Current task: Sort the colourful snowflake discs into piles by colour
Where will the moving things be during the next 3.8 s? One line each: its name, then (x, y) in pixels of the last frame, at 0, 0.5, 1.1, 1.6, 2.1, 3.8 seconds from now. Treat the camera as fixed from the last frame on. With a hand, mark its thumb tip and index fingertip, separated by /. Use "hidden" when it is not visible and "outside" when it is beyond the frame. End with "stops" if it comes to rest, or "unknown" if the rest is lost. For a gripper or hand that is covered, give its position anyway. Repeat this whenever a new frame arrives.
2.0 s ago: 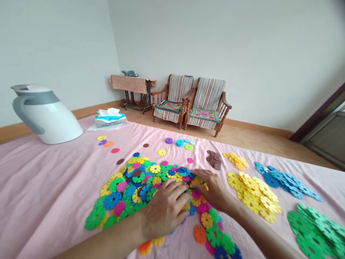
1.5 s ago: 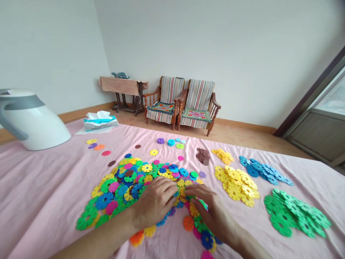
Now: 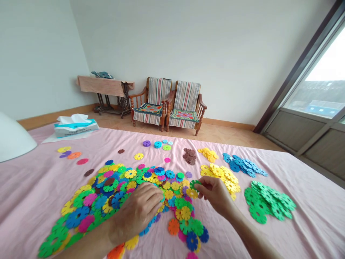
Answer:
green snowflake disc: (195, 185) (260, 178) hidden hidden hidden hidden
yellow snowflake disc: hidden (194, 201) (194, 201) (205, 187) (227, 171) hidden
right hand: (194, 185)/(196, 191) (266, 181)/(264, 184) (209, 194)/(204, 190) (206, 187)/(205, 190) (224, 169)/(223, 162) (212, 146)/(214, 145)

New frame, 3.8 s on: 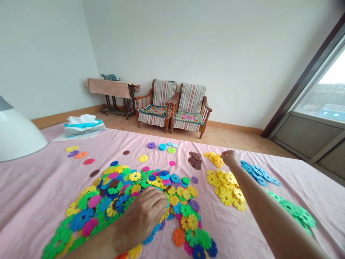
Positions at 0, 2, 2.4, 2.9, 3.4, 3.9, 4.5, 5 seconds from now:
small golden yellow disc: hidden (186, 196) (187, 197) (194, 190) (221, 157) hidden hidden hidden
purple snowflake disc: (195, 206) (195, 206) (195, 206) (195, 206) (195, 206) (195, 206) (198, 184) (197, 181)

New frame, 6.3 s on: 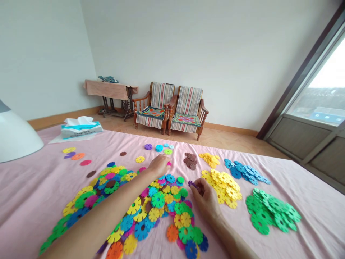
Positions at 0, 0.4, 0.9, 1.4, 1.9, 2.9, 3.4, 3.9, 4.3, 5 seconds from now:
purple snowflake disc: (192, 184) (192, 184) (192, 184) (177, 163) (172, 165) stops
purple snowflake disc: (190, 183) (190, 184) (189, 184) (175, 162) hidden hidden hidden hidden hidden hidden
small pink disc: (169, 163) (167, 165) (161, 177) (154, 160) stops
yellow snowflake disc: (140, 159) (140, 159) (140, 159) (140, 159) (140, 159) (155, 164) (193, 194) (230, 181) hidden hidden
left hand: (168, 165)/(169, 168) (166, 162)/(165, 168) (162, 174)/(158, 180) (153, 157)/(154, 160) (135, 154)/(138, 154) (152, 160)/(152, 166) (182, 191)/(185, 194) (156, 212)/(163, 215) (150, 202)/(157, 200) (156, 208)/(161, 207)
right hand: (191, 185)/(194, 191) (191, 185)/(193, 191) (191, 185)/(193, 191) (178, 162)/(178, 165) (179, 164)/(178, 163) (192, 198)/(191, 201) (198, 193)/(198, 198) (229, 181)/(229, 180) (224, 181)/(222, 180) (185, 210)/(178, 204)

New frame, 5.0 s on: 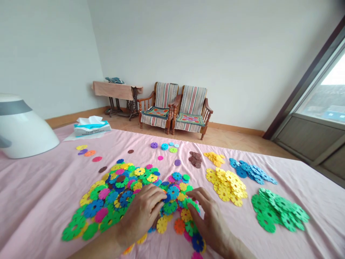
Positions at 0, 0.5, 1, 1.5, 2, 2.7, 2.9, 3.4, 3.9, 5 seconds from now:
light blue snowflake disc: (173, 193) (175, 195) (188, 195) (200, 192) (200, 194) (183, 160) (171, 149) (164, 146) stops
blue snowflake disc: (177, 176) (177, 176) (177, 176) (177, 176) (177, 176) (177, 176) (177, 176) (177, 176) (177, 176) (184, 173)
right hand: (191, 205)/(185, 199) (181, 207)/(172, 196) (190, 197)/(182, 195) (204, 189)/(202, 185) (203, 200)/(200, 192) (185, 159)/(187, 162) (174, 146)/(175, 149) (168, 141)/(170, 141) (173, 169)/(171, 172) (188, 170)/(184, 172)

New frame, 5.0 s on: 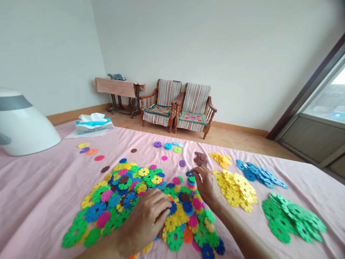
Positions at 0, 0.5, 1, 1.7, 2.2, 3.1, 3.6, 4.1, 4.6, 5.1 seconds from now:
blue snowflake disc: (190, 174) (259, 173) (261, 171) hidden hidden hidden hidden hidden hidden hidden
blue snowflake disc: hidden hidden hidden hidden hidden (186, 189) (251, 173) hidden hidden hidden
heap of mixed-colour discs: (140, 199) (140, 199) (140, 199) (143, 202) (144, 205) (145, 203) stops
left hand: (169, 207)/(174, 211) (167, 207)/(173, 211) (168, 207)/(174, 211) (149, 187)/(158, 189) stops
right hand: (195, 172)/(190, 174) (264, 172)/(261, 172) (265, 171)/(264, 169) (165, 236)/(156, 219) (164, 237)/(161, 235) (188, 185)/(189, 194) (256, 169)/(255, 172) unknown

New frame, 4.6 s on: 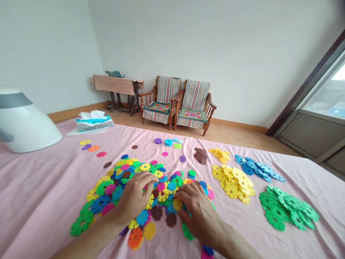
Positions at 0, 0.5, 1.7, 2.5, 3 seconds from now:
left hand: (152, 181)/(159, 184) (153, 181)/(159, 185) (144, 170)/(151, 170) (134, 214)/(146, 179) (162, 198)/(176, 175)
right hand: (183, 207)/(177, 205) (201, 199)/(194, 197) (170, 205)/(164, 197) (190, 206)/(187, 191) (191, 205)/(187, 193)

